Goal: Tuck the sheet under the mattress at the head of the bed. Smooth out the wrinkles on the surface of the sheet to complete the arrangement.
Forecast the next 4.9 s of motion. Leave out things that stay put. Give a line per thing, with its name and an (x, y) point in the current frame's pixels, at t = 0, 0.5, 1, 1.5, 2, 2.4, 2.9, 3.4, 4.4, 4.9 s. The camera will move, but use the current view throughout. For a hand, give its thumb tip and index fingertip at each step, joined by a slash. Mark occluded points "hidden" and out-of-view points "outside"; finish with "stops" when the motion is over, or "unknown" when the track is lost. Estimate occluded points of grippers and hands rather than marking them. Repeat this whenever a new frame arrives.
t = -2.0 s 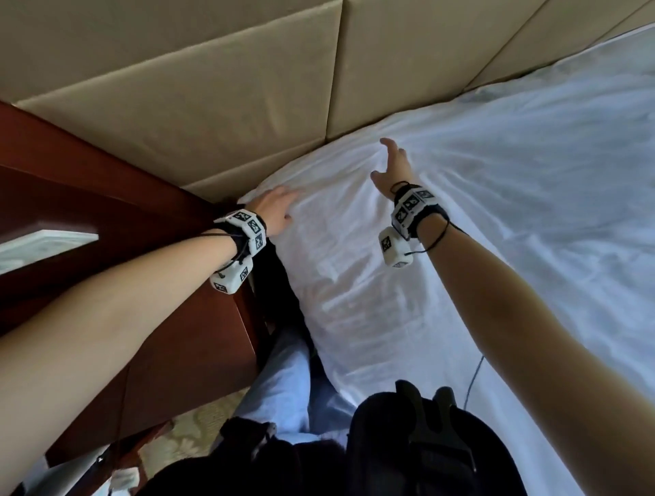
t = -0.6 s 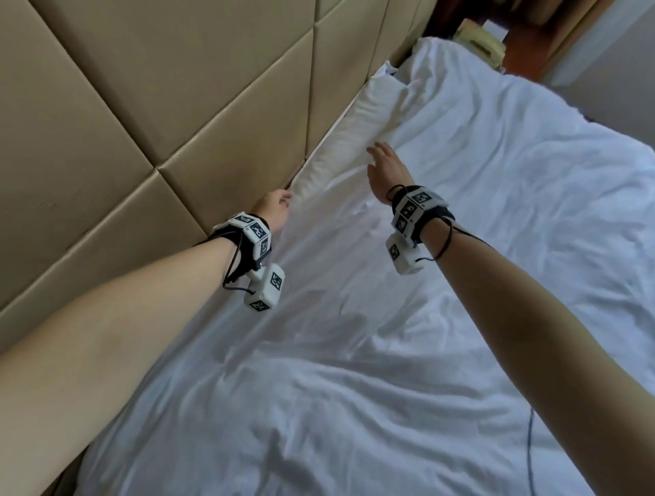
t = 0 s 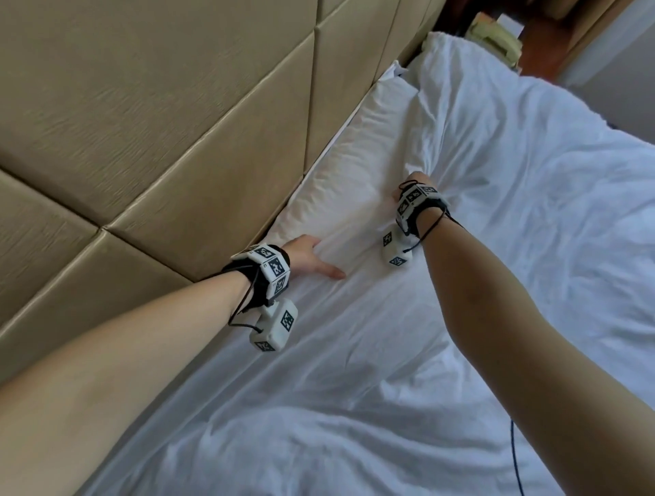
white bed sheet: (420, 297) (420, 279) (395, 294) (421, 277) (411, 325) (413, 377) (398, 434) (369, 464) outside outside
left hand: (349, 275)/(334, 260) (307, 199)/(302, 207) (275, 223)/(262, 228) (230, 283)/(229, 284) (197, 309)/(201, 298) (190, 385)/(201, 348) outside/(153, 463) outside outside outside
right hand: (398, 192)/(405, 188) (410, 87)/(413, 107) (324, 180)/(322, 166) (329, 231)/(333, 207) (269, 332)/(244, 316) (322, 369)/(318, 326) (301, 493)/(299, 442) outside outside outside

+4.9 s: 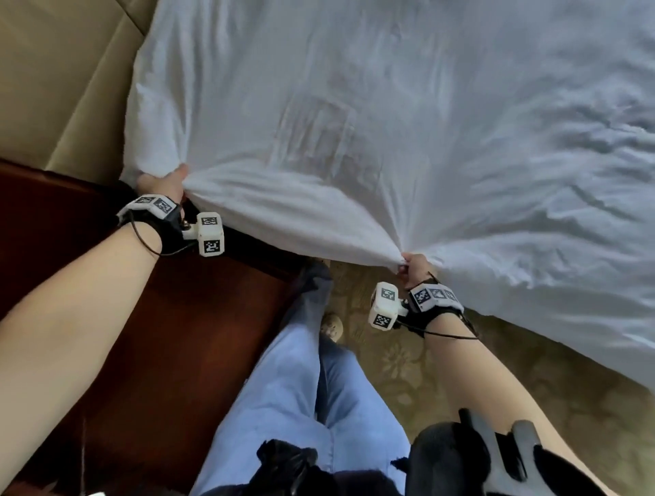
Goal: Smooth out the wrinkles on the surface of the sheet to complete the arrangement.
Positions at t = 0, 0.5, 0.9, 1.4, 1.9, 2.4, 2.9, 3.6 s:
white bed sheet: (409, 133) (394, 154) (399, 162) (450, 173) (483, 211) (502, 215) (512, 229) (597, 233)
left hand: (190, 163)/(166, 169) (257, 184)/(228, 183) (342, 216)/(333, 219) (459, 262)/(419, 267) (536, 289)/(509, 307) (566, 301)/(561, 328) (597, 346)/(562, 368) (603, 399)/(618, 411)
right hand: (401, 259)/(399, 260) (400, 278)/(402, 276) (441, 282)/(438, 279) (525, 329)/(520, 331) (635, 349)/(589, 361) outside/(615, 372) (644, 388)/(598, 386) outside

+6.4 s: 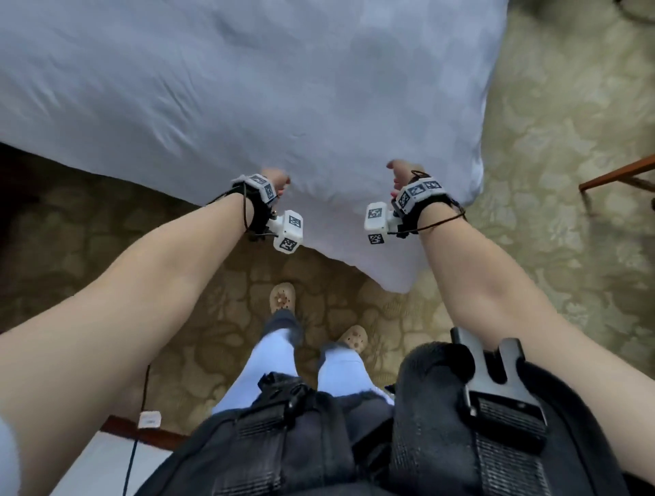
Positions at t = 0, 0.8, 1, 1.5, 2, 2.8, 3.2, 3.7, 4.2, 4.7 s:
white bed sheet: (297, 102) (297, 102) (297, 102) (194, 37) (149, 40) (96, 31) (80, 20) outside outside outside
left hand: (286, 179)/(287, 181) outside outside (25, 61)/(6, 40) outside outside outside outside outside outside
right hand: (384, 166)/(392, 178) outside outside (132, 16)/outside outside outside outside outside outside outside

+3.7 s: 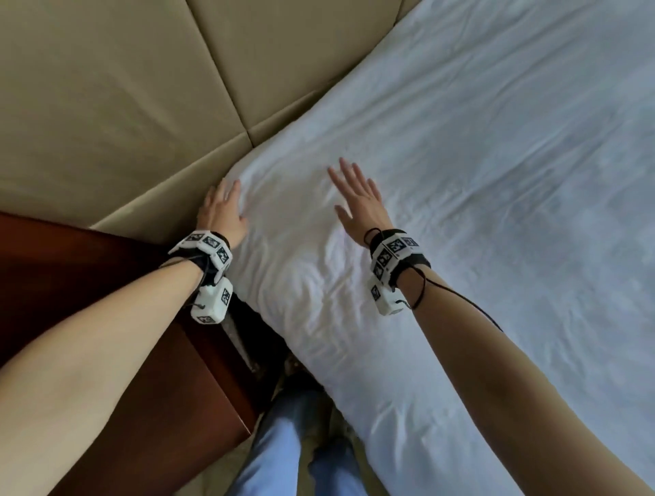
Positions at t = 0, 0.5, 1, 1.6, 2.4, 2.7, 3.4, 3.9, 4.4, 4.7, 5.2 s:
white bed sheet: (471, 215) (547, 184) (554, 171) (587, 165) outside stops
left hand: (245, 214)/(237, 180) (404, 136)/(410, 93) (433, 127)/(442, 83) (365, 96)/(364, 71) outside outside outside outside outside outside outside
right hand: (343, 204)/(335, 164) (562, 158)/(606, 131) (563, 81)/(595, 67) (455, 64)/(459, 33) outside outside outside outside outside outside outside

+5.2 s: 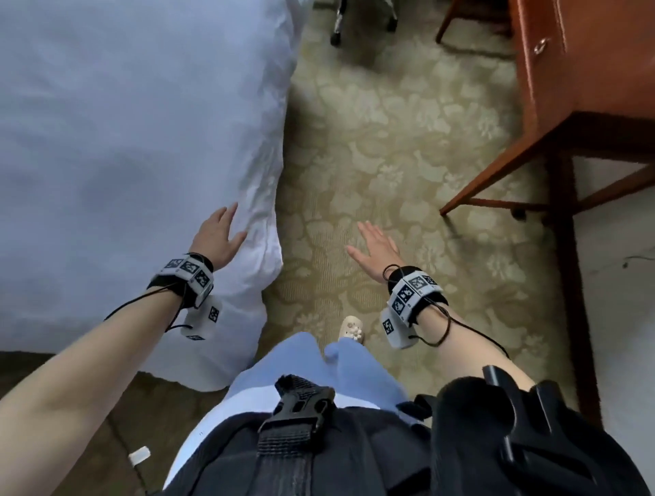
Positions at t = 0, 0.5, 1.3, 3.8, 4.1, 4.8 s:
white bed sheet: (123, 164) (156, 198) (213, 230) (84, 112) stops
left hand: (244, 229)/(232, 201) (256, 264)/(257, 271) (247, 271)/(249, 269) unknown
right hand: (346, 245)/(359, 221) (293, 213)/(299, 207) (252, 222)/(250, 230) (300, 87)/(303, 103) (316, 28)/(317, 45) outside

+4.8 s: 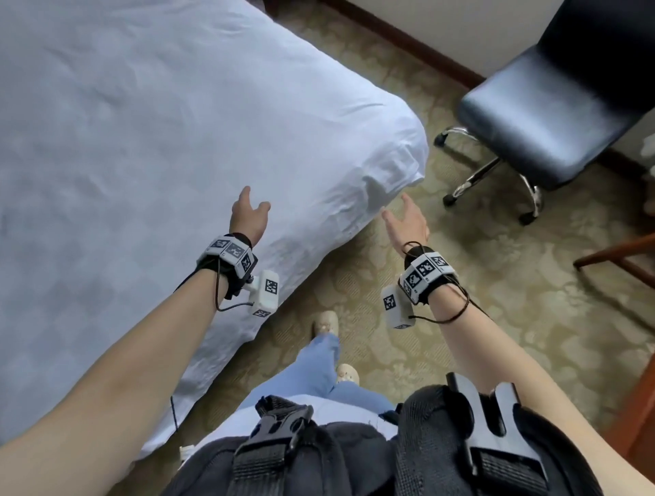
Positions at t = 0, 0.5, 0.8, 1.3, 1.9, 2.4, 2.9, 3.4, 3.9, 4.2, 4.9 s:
left hand: (265, 202)/(247, 187) (314, 124)/(297, 120) (353, 78)/(334, 76) (388, 50)/(365, 52) (345, 34)/(325, 43) outside/(271, 2) outside outside outside outside outside
right hand: (383, 207)/(403, 192) (416, 112)/(432, 98) (448, 70)/(460, 58) (475, 18)/(477, 10) outside outside outside outside outside outside outside

